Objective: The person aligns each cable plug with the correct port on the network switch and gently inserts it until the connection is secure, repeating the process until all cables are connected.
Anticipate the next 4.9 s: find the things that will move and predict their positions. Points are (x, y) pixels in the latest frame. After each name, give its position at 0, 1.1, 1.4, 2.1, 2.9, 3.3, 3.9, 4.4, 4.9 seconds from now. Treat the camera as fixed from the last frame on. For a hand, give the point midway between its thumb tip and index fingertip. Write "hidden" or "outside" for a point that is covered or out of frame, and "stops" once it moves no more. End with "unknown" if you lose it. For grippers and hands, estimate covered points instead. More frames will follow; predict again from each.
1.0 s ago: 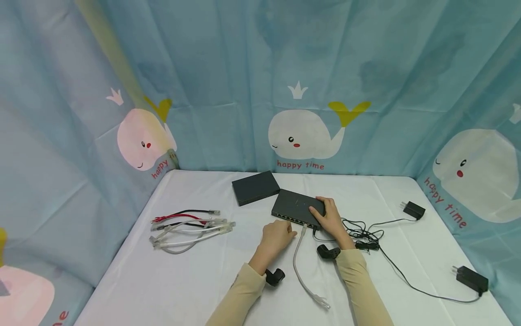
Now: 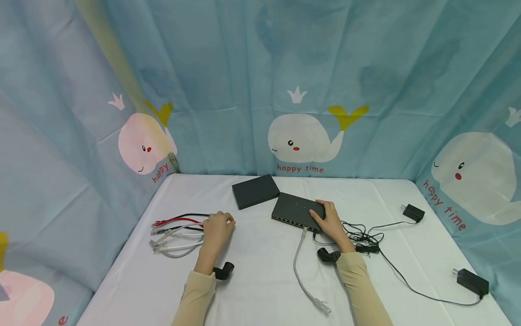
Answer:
left hand: (228, 223) (217, 217) (218, 213) (225, 214) (246, 223) (254, 223) (269, 231) (277, 235) (281, 232)

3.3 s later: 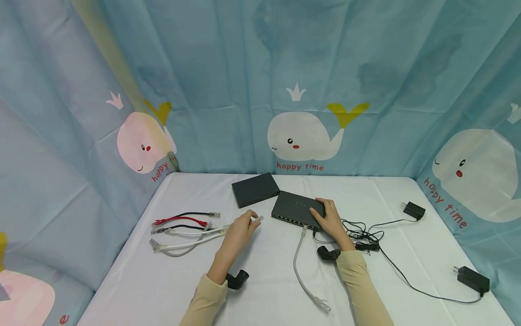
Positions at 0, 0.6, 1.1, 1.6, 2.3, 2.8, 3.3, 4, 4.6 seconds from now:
left hand: (254, 222) (268, 230) (276, 233) (281, 230) (288, 232) (290, 231) (291, 230) stops

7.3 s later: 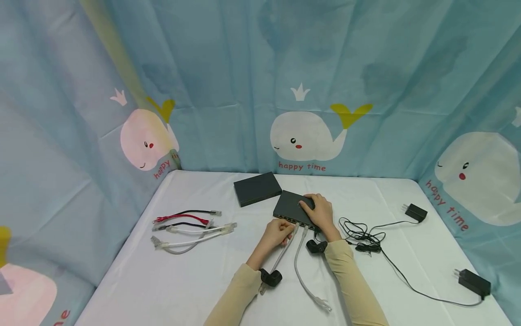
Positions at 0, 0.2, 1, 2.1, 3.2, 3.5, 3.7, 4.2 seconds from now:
white network cable: hidden hidden (197, 240) (194, 235) (194, 236) (198, 235) (201, 239) (210, 239)
left hand: (290, 229) (286, 229) (251, 222) (223, 226) (225, 220) (228, 218) (231, 218) (243, 221)

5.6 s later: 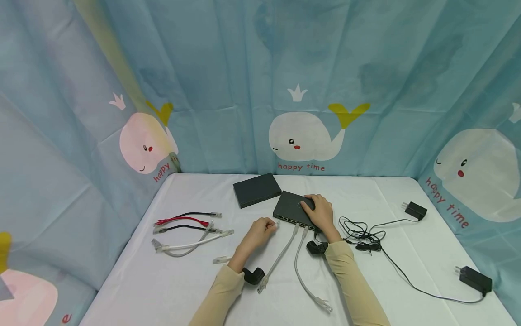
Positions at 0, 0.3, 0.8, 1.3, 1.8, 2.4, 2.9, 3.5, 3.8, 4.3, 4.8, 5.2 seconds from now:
white network cable: (232, 259) (236, 257) (260, 252) (271, 252) (271, 252) (272, 253) (272, 255) stops
left hand: (271, 228) (275, 229) (279, 231) (281, 228) stops

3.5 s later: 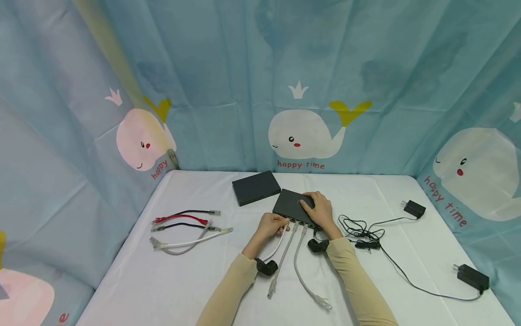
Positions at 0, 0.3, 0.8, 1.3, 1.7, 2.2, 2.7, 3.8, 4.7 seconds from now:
left hand: (284, 223) (284, 223) (284, 222) (284, 222) (283, 223) (278, 225) (267, 224) (233, 229) (217, 236)

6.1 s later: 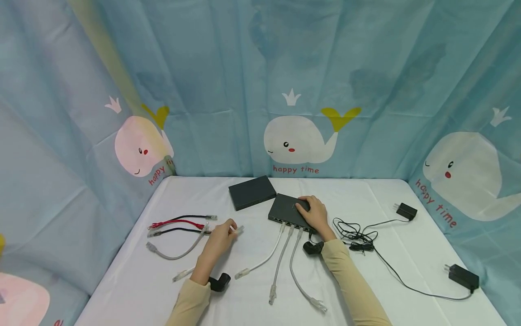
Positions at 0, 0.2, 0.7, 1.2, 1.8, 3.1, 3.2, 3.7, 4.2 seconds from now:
white network cable with gray plugs: (197, 266) (201, 268) (255, 228) (265, 227) (271, 225) (259, 254) stops
left hand: (231, 233) (237, 233) (249, 233) (258, 230) (266, 227) (270, 226) stops

